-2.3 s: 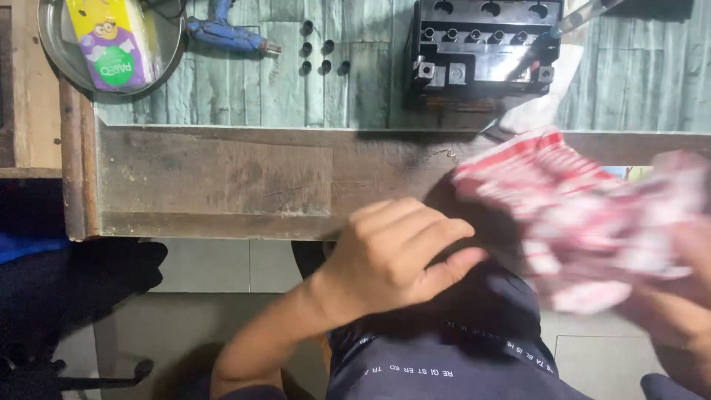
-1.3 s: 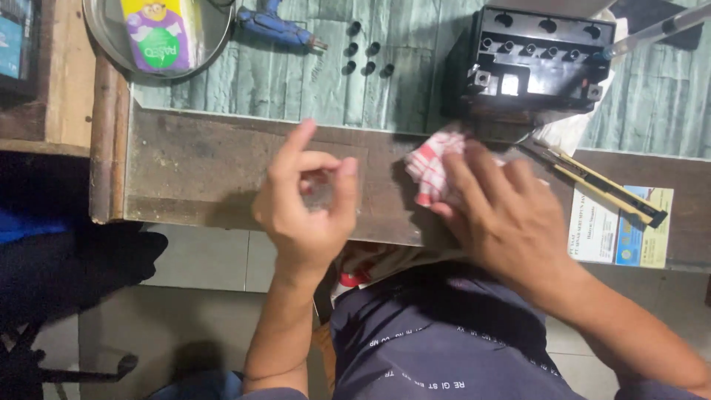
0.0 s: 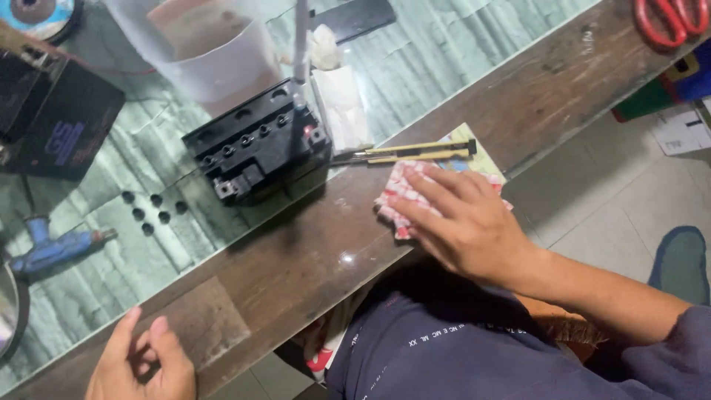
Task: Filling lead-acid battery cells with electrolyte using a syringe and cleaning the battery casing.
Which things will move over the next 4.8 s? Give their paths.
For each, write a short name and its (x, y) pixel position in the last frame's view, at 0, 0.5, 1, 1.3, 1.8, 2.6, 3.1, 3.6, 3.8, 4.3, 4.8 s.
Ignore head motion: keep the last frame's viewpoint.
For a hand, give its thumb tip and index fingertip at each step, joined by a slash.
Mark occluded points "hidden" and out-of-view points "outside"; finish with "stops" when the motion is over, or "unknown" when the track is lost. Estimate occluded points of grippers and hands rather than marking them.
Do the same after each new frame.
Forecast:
red and white checked cloth: (417, 198) (524, 79) (504, 55) (518, 20) (357, 227) outside (107, 310) (172, 294) (193, 293) (211, 284) (365, 209)
right hand: (406, 227)/(395, 200) (511, 97)/(512, 60) (493, 77)/(487, 40) (524, 35)/(526, 26) (388, 247)/(355, 229) outside (247, 330)/(219, 302) (266, 292)/(258, 286) (283, 291)/(293, 280) (299, 277)/(286, 258) (439, 192)/(431, 132)

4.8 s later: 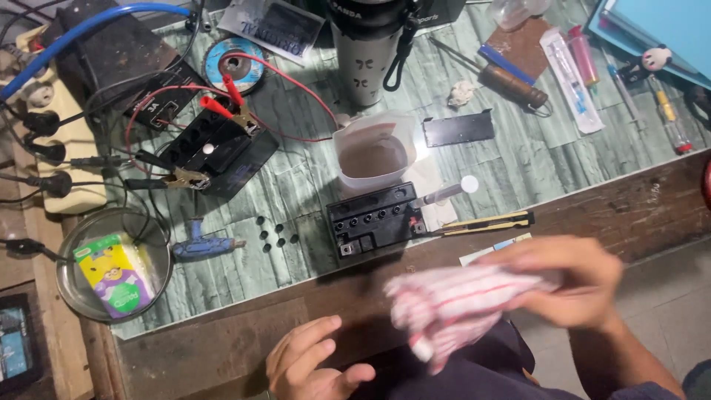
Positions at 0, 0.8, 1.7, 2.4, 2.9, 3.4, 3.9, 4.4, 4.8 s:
red and white checked cloth: (461, 306) hidden (596, 192) stops
black battery with open cells: (375, 222) (375, 222) (383, 289) (388, 326) stops
clear syringe with white plunger: (444, 193) (444, 193) (453, 275) (456, 311) (455, 299) (454, 287) (458, 286) (460, 282) (465, 284)
left hand: (370, 363)/(327, 345) (355, 286)/(322, 261) (382, 339)/(345, 259) (433, 293)/(435, 299) (444, 299)/(441, 285) (433, 287)/(435, 278) (428, 287)/(434, 279) (425, 281)/(425, 279) (423, 282)/(432, 284)

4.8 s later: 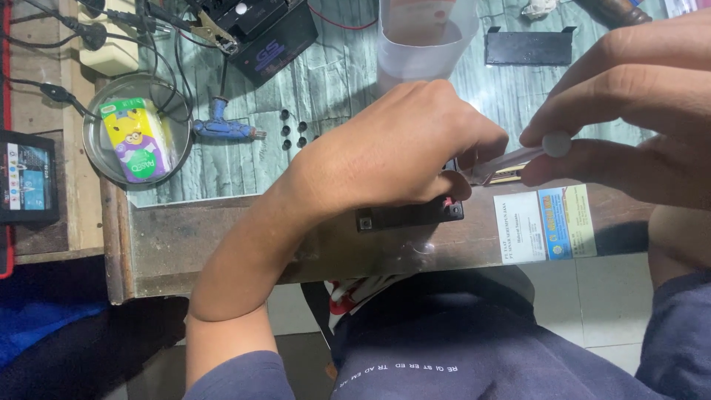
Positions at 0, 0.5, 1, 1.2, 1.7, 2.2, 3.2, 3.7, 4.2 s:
clear syringe with white plunger: (508, 161) (499, 160) (498, 153) (498, 153) (494, 167) (468, 174) (520, 162) (517, 58) outside
left hand: (452, 180)/(462, 177) (448, 200)/(489, 154) (415, 137)/(423, 45) (409, 128)/(414, 40) (335, 60)/(328, 24) (315, 61)/(308, 34) (373, 20)/outside outside outside
right hand: (524, 180)/(530, 133) (508, 192)/(501, 132) (548, 221)/(515, 111) (540, 232)/(508, 122) (479, 192)/(464, 157) (476, 186)/(444, 142) (532, 185)/(527, 113) unknown

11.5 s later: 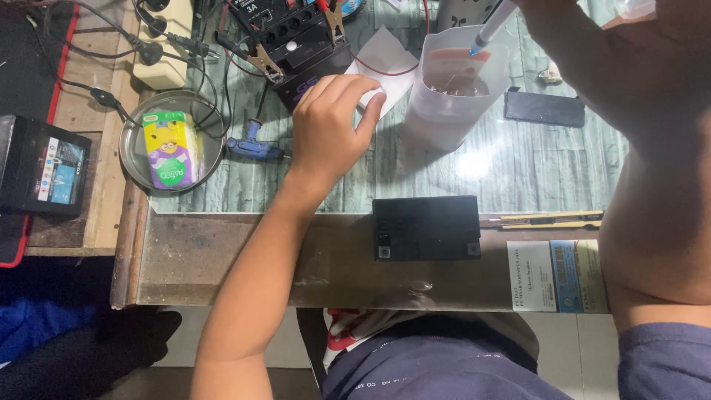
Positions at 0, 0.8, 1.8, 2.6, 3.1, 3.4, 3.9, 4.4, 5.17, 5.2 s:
clear syringe with white plunger: hidden hidden (499, 186) (468, 212) (472, 210) (491, 205) (491, 200) (477, 210) (469, 208) (472, 208)
left hand: (378, 95)/(377, 92) (454, 236)/(455, 184) (413, 181)/(448, 176) (458, 231)/(457, 211) (457, 232)/(449, 219) (457, 230)/(453, 227) (460, 237)/(462, 216) (381, 122)/(433, 134) (399, 134)/(431, 150) (400, 135)/(431, 150)

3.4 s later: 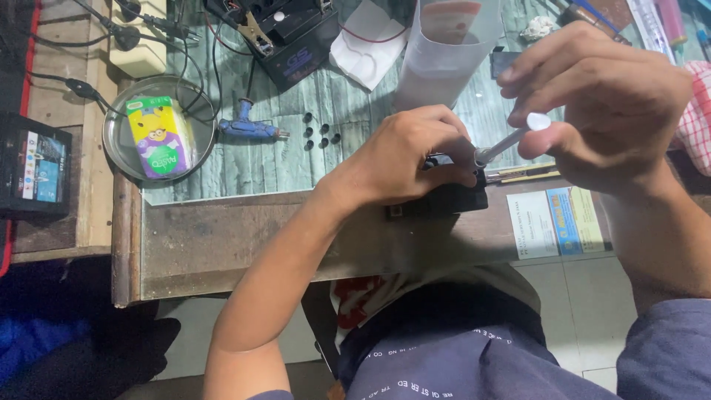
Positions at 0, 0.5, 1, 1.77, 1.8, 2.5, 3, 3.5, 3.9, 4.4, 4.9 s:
clear syringe with white plunger: (505, 142) (502, 142) (490, 153) (481, 152) (484, 151) (491, 150) (505, 146) (519, 146) (518, 147) (506, 117) (539, 70)
left hand: (470, 177)/(467, 173) (475, 182)/(474, 163) (395, 66)/(441, 82) (416, 76)/(439, 99) (417, 76)/(439, 99) (520, 138)/(515, 144) (573, 125)/(549, 127) (604, 118)/(565, 114) (593, 132)/(566, 111) (559, 143)/(546, 84) (407, 80)/(407, 86)
right hand: (510, 150)/(522, 118) (567, 140)/(484, 94) (535, 133)/(451, 144) (485, 163)/(460, 168) (486, 162)/(461, 168) (482, 161)/(464, 173) (484, 168)/(462, 179) (496, 169)/(473, 181) (491, 166)/(472, 175) (508, 153)/(478, 143) (525, 78)/(544, 59)

